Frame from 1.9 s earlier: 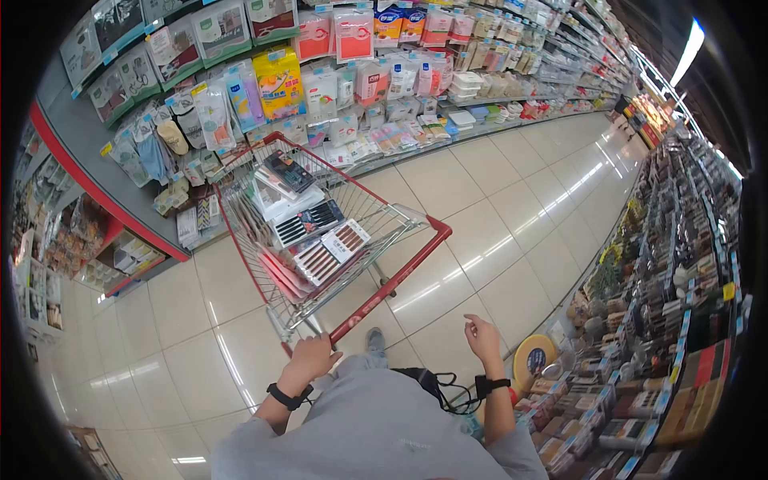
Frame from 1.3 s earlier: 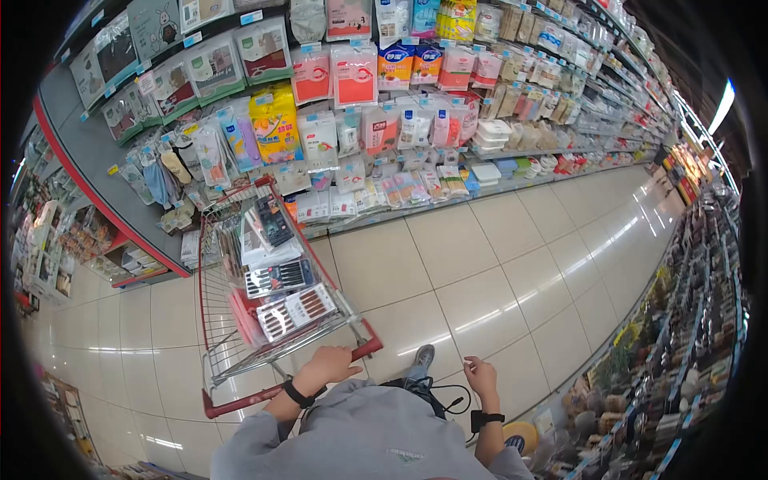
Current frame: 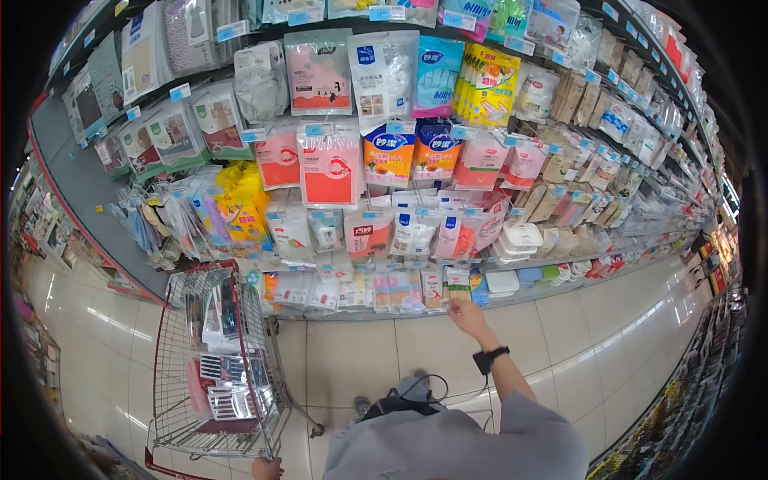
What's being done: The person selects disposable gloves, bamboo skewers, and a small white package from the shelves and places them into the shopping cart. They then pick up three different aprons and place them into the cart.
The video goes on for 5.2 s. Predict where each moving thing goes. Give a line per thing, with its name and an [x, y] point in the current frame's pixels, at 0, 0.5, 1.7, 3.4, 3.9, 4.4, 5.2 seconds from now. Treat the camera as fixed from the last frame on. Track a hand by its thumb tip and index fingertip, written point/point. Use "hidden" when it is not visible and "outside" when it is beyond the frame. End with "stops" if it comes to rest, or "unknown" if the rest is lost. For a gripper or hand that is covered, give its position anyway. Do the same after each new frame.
red-handled wire shopping cart: [218, 366] [244, 354] [268, 349] hidden hidden [282, 336] [269, 379]
bunch of yellow disposable glove packs: [491, 88] [491, 88] [491, 88] hidden hidden [496, 100] [309, 301]
left hand: [278, 457]/[276, 466] [305, 448]/[300, 448] [343, 426]/[337, 433] unknown
right hand: [449, 311]/[450, 306] [411, 173]/[417, 164] [424, 167]/[433, 164] unknown

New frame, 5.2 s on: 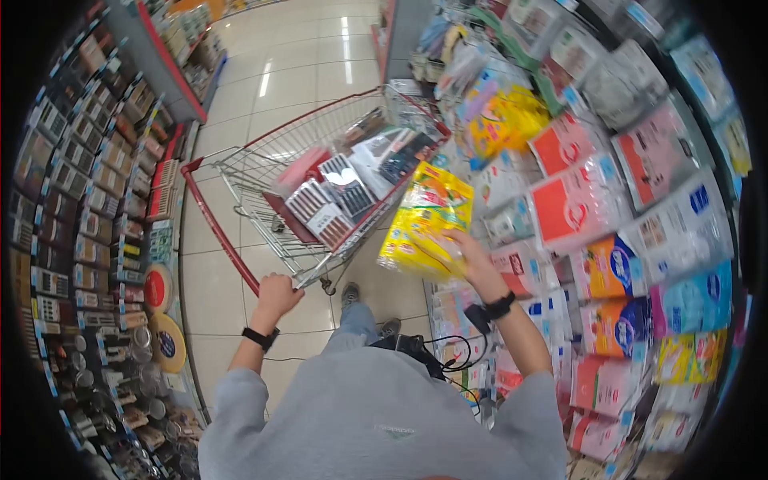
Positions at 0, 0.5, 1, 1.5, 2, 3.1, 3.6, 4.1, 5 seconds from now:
red-handled wire shopping cart: [326, 192] [306, 173] [325, 159] [327, 188] [323, 220] [359, 334] [384, 350] [395, 388] [421, 470]
bunch of yellow disposable glove packs: [428, 222] [344, 377] stops
left hand: [299, 294]/[286, 294] [291, 291]/[287, 290] [289, 283]/[281, 283] [290, 280]/[282, 277] [303, 295]/[294, 292] [336, 381]/[323, 377] [312, 393]/[289, 382] [335, 437]/[311, 431] outside
right hand: [443, 232]/[433, 228] [348, 204]/[362, 190] [475, 308]/[492, 290] [423, 408]/[432, 403] [396, 456]/[391, 456] [403, 479]/[401, 477] outside [461, 479]/[461, 477] [559, 473]/[564, 475]

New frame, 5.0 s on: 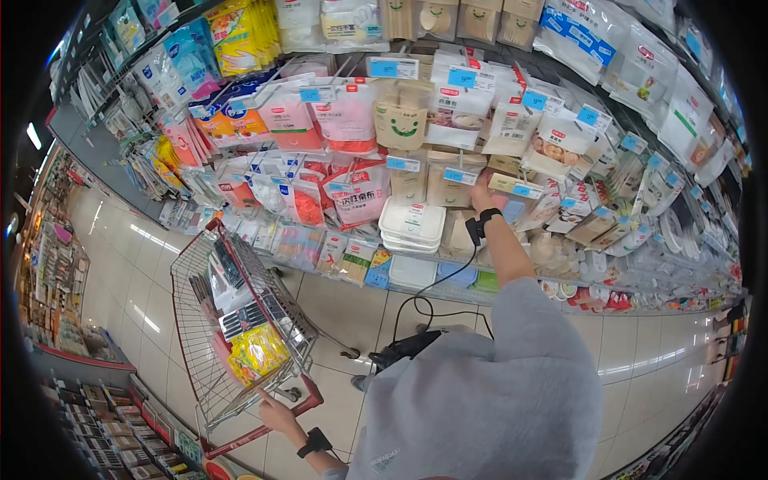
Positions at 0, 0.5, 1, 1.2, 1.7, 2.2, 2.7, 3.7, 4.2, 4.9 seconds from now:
red-handled wire shopping cart: [240, 326] [266, 325] [272, 327] [272, 328] [272, 327] [272, 325] [270, 326] [235, 369] [233, 374] [225, 364]
bunch of bamboo skewer packs: [452, 180] [450, 182] [447, 189] [446, 187] [449, 208] [453, 232] [448, 250] [241, 342] [247, 363] [256, 359]
left hand: [259, 389]/[274, 406] [290, 394]/[305, 410] [298, 394]/[311, 411] [296, 394]/[311, 410] [295, 394]/[309, 410] [297, 392]/[308, 407] [300, 391]/[312, 406] [301, 395]/[312, 408] [300, 393]/[307, 407] [301, 391]/[306, 406]
right hand: [464, 171]/[481, 163] [465, 177]/[473, 171] [456, 180]/[459, 177] [456, 182]/[458, 177] [456, 199]/[458, 193] [463, 216]/[464, 204] [455, 236]/[452, 222] [220, 332]/[221, 324] [223, 353]/[226, 350] [250, 358]/[255, 350]

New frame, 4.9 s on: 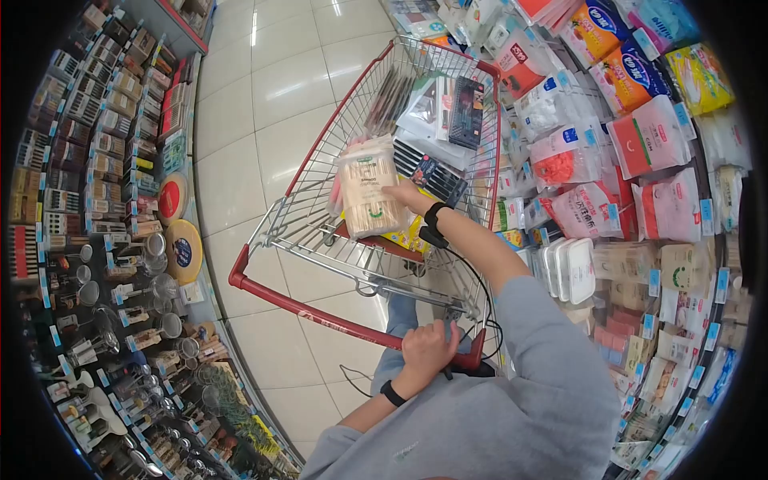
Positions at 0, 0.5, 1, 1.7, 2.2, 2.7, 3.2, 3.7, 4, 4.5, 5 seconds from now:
red-handled wire shopping cart: [390, 192] [409, 206] [485, 243] [471, 244] [490, 301] [484, 356] [477, 383] [489, 374] [496, 388] [502, 400] [504, 401]
bunch of bamboo skewer packs: [371, 190] [389, 275] stops
left hand: [453, 324]/[439, 339] [448, 318]/[433, 329] [442, 310]/[420, 311] [379, 326]/[352, 325] [384, 374]/[362, 378] [402, 416]/[380, 417] [411, 429]/[388, 427] [432, 435]/[405, 429] [471, 425]/[451, 422] [481, 426]/[462, 424] [481, 427]/[463, 426]
right hand: [381, 191]/[388, 187] [517, 239]/[519, 217] [543, 373]/[548, 367] [547, 393]/[549, 387] [502, 367]/[516, 341] [518, 399]/[522, 381] [519, 405]/[521, 400] [549, 421]/[540, 401] [594, 413]/[592, 406] [661, 397]/[670, 397] [662, 392]/[665, 384]

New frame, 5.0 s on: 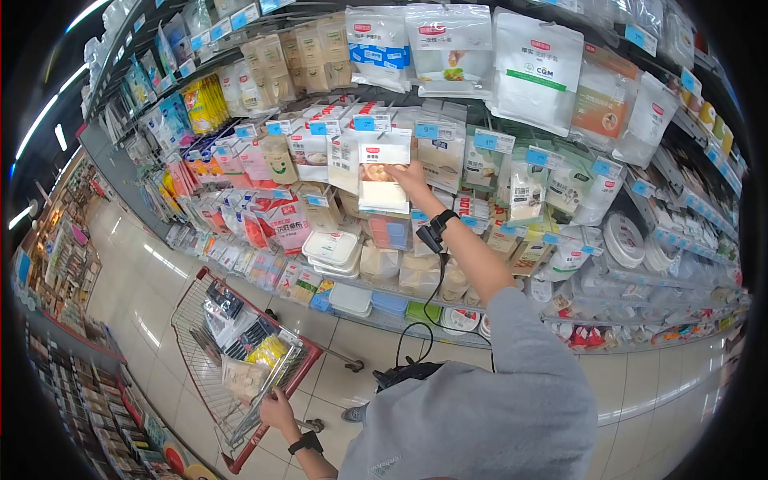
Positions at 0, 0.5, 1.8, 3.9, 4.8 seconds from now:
red-handled wire shopping cart: [242, 354] [242, 351] [205, 348] [204, 339] [186, 341]
white steamer cloth packs: [384, 172] [334, 238] [227, 339] [164, 331] [164, 331]
left hand: [275, 388]/[275, 400] [275, 386]/[274, 398] [246, 404]/[246, 413] [207, 423]/[205, 426] [200, 419]/[198, 423]
right hand: [385, 169]/[389, 163] [338, 230]/[335, 224] [249, 341]/[247, 321] [285, 326]/[281, 322] [257, 314]/[258, 312]

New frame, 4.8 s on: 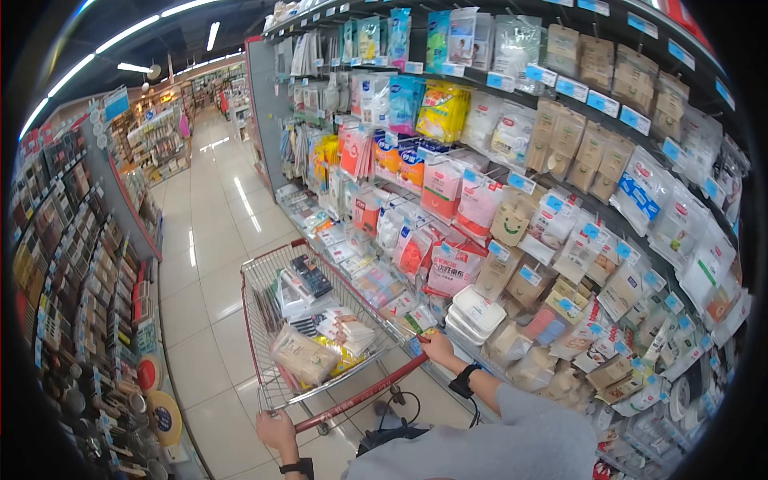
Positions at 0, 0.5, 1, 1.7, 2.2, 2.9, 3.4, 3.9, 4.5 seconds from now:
red-handled wire shopping cart: [318, 330] [300, 312] [284, 280] [275, 243] [270, 225] [263, 205] [261, 193] [265, 184] [258, 176]
left hand: [278, 413]/[270, 416] [263, 391]/[257, 394] [248, 353]/[243, 357] [237, 299]/[234, 304] [234, 276]/[231, 280] [232, 247]/[228, 250] [230, 231]/[226, 236] [229, 221]/[224, 226] [230, 204]/[227, 211]
right hand: [422, 346]/[421, 343] [391, 327]/[402, 326] [368, 293]/[377, 291] [343, 248]/[351, 242] [333, 225]/[338, 224] [321, 204]/[325, 202] [312, 192]/[316, 190] [307, 185]/[310, 182] [300, 178]/[302, 178]

